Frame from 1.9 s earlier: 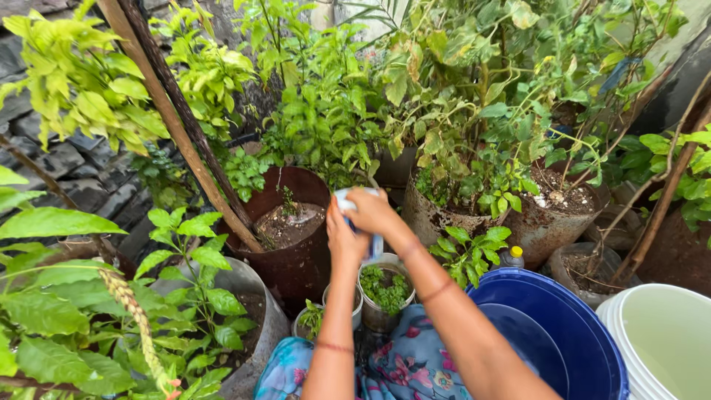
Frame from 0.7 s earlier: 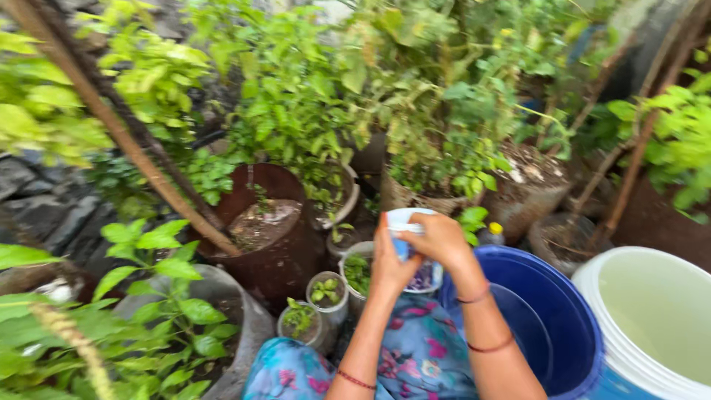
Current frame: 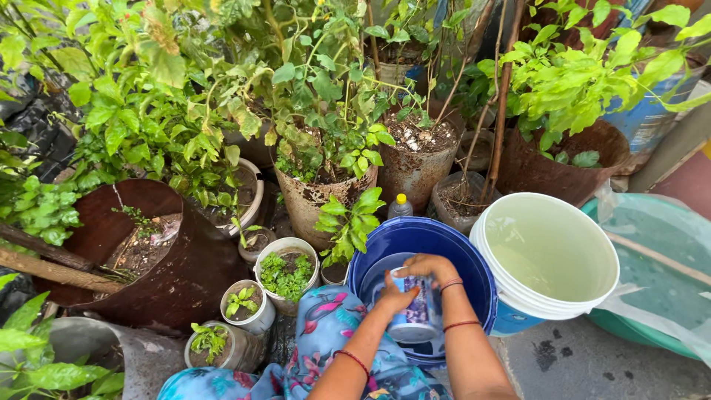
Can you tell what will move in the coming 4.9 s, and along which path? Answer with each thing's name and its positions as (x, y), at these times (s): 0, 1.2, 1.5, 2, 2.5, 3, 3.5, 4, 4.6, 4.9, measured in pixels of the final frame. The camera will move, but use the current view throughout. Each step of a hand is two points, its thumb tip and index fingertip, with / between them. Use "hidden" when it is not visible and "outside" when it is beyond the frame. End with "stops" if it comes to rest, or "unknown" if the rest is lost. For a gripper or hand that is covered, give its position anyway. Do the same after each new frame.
small white and blue plastic tub: (411, 306) (364, 227) (267, 193) (283, 237) (414, 301) (408, 308) (401, 247) (295, 251) (172, 291) (202, 262)
left hand: (421, 290)/(382, 269) (384, 266)/(322, 226) (282, 237)/(193, 219) (308, 263)/(246, 239) (430, 295)/(384, 271) (425, 300)/(385, 280) (416, 279)/(374, 241) (314, 284)/(241, 269) (194, 287)/(130, 308) (233, 266)/(176, 256)
right hand: (397, 274)/(404, 273) (336, 256)/(361, 249) (248, 225)/(285, 227) (268, 244)/(279, 229) (391, 272)/(398, 263) (385, 283)/(388, 280) (380, 242)/(389, 229) (270, 307)/(295, 301) (172, 316)/(169, 301) (198, 284)/(207, 265)

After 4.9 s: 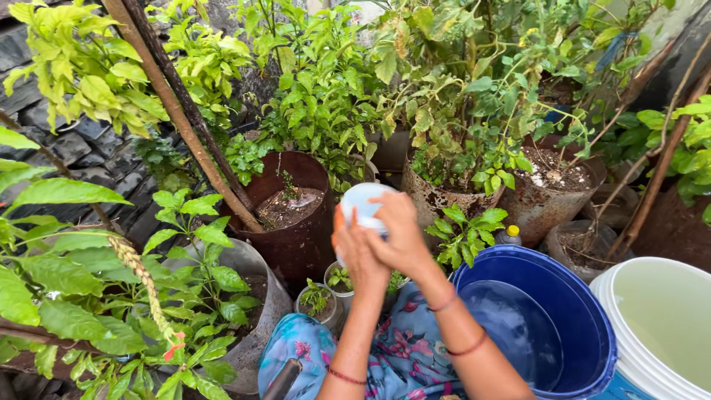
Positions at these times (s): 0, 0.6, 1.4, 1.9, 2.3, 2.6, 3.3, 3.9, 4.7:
small white and blue plastic tub: (368, 217) (321, 222) (511, 316) (504, 346) (526, 303) (514, 245) (330, 244) (400, 179) (499, 283)
left hand: (382, 230)/(350, 206) (328, 207)/(281, 194) (525, 302)/(487, 269) (523, 327)/(512, 308) (527, 308)/(505, 265) (530, 278)/(494, 224) (339, 229)/(287, 223) (411, 219)/(360, 186) (512, 284)/(473, 246)
right hand: (366, 231)/(375, 219) (298, 211)/(295, 189) (499, 283)/(506, 278) (494, 314)/(491, 309) (510, 281)/(517, 273) (502, 248)/(512, 238) (301, 232)/(304, 215) (381, 200)/(410, 195) (488, 252)/(500, 252)

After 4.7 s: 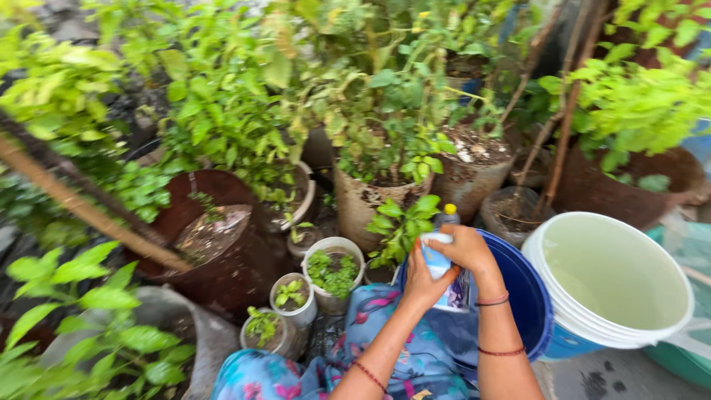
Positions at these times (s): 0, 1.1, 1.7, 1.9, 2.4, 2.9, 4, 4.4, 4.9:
small white and blue plastic tub: (444, 272) (462, 249) (393, 229) (280, 205) (305, 241) (258, 222) (451, 320) (454, 311) (456, 221)
left hand: (456, 271)/(414, 240) (469, 289)/(438, 246) (394, 266)/(328, 232) (285, 190)/(231, 165) (319, 247)/(274, 222) (266, 199)/(205, 183) (470, 309)/(442, 273) (469, 309)/(445, 275) (454, 252)/(442, 215)
right hand: (428, 244)/(440, 241) (444, 245)/(454, 237) (356, 279)/(398, 280) (250, 195)/(255, 173) (295, 250)/(303, 234) (227, 203)/(224, 182) (445, 285)/(440, 284) (446, 286)/(444, 282) (441, 244)/(449, 233)

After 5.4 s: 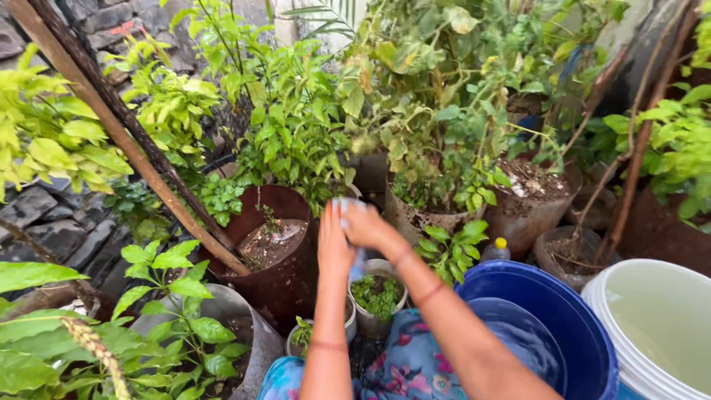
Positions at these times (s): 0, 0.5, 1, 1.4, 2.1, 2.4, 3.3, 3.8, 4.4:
small white and blue plastic tub: (352, 237) (379, 228) (371, 257) (507, 321) (498, 345) (516, 304) (298, 208) (358, 229) (370, 253)
left hand: (355, 231)/(336, 198) (393, 249)/(360, 217) (380, 248)/(346, 218) (515, 310)/(479, 273) (500, 339)/(475, 305) (515, 316)/(493, 271) (307, 199)/(261, 176) (370, 238)/(335, 201) (368, 238)/(334, 218)
right hand: (336, 221)/(338, 215) (372, 249)/(388, 240) (353, 237)/(362, 230) (491, 285)/(502, 288) (483, 315)/(484, 313) (497, 293)/(503, 282) (288, 207)/(291, 190) (345, 229)/(353, 213) (347, 229)/(353, 220)

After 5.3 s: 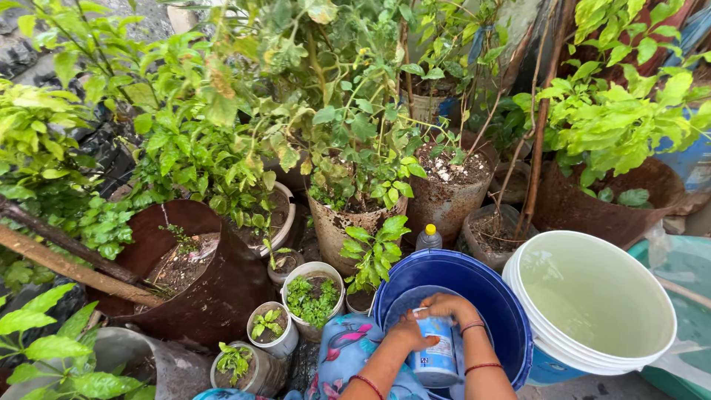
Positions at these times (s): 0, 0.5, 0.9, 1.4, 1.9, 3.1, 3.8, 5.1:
small white and blue plastic tub: (433, 347) (440, 302) (398, 265) (218, 231) (251, 283) (377, 286) (437, 345) (269, 274)
left hand: (440, 344)/(405, 306) (441, 324)/(412, 282) (423, 304)/(369, 248) (239, 246)/(186, 202) (275, 299)/(227, 263) (381, 284)/(357, 248) (440, 339)/(413, 305) (304, 299)/(278, 262)
right hand: (415, 315)/(422, 317) (426, 293)/(433, 281) (382, 284)/(393, 270) (190, 233)/(204, 214) (237, 290)/(242, 269) (368, 275)/(382, 263) (414, 317)/(418, 316) (323, 250)/(318, 242)

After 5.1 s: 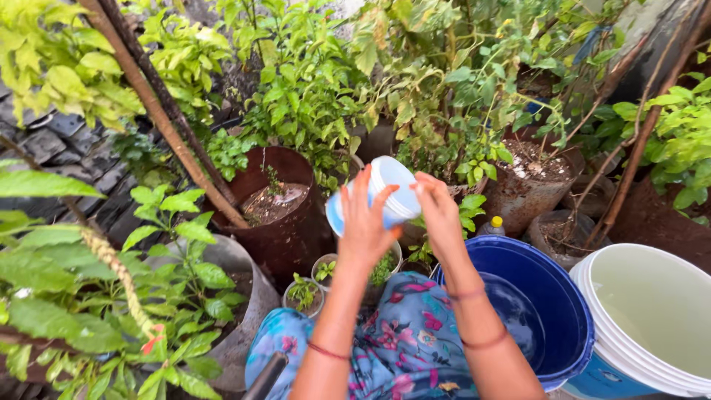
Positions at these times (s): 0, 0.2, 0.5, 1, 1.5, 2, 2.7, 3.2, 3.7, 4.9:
small white and blue plastic tub: (374, 200) (339, 182) (332, 172) (328, 160) (322, 147) (323, 145) (321, 143) (309, 143) (289, 152) (240, 177)
left hand: (399, 227)/(393, 185) (358, 213)/(379, 168) (342, 195)/(376, 156) (335, 180)/(373, 141) (330, 170)/(367, 128) (334, 169)/(369, 128) (327, 168)/(367, 126) (318, 167)/(355, 125) (305, 176)/(336, 132) (266, 200)/(288, 148)
right hand: (421, 191)/(415, 185) (393, 190)/(392, 176) (374, 202)/(368, 180) (377, 186)/(373, 173) (372, 178)/(364, 163) (369, 177)/(361, 163) (368, 174)/(359, 164) (356, 173)/(348, 165) (334, 180)/(326, 173) (299, 191)/(288, 187)

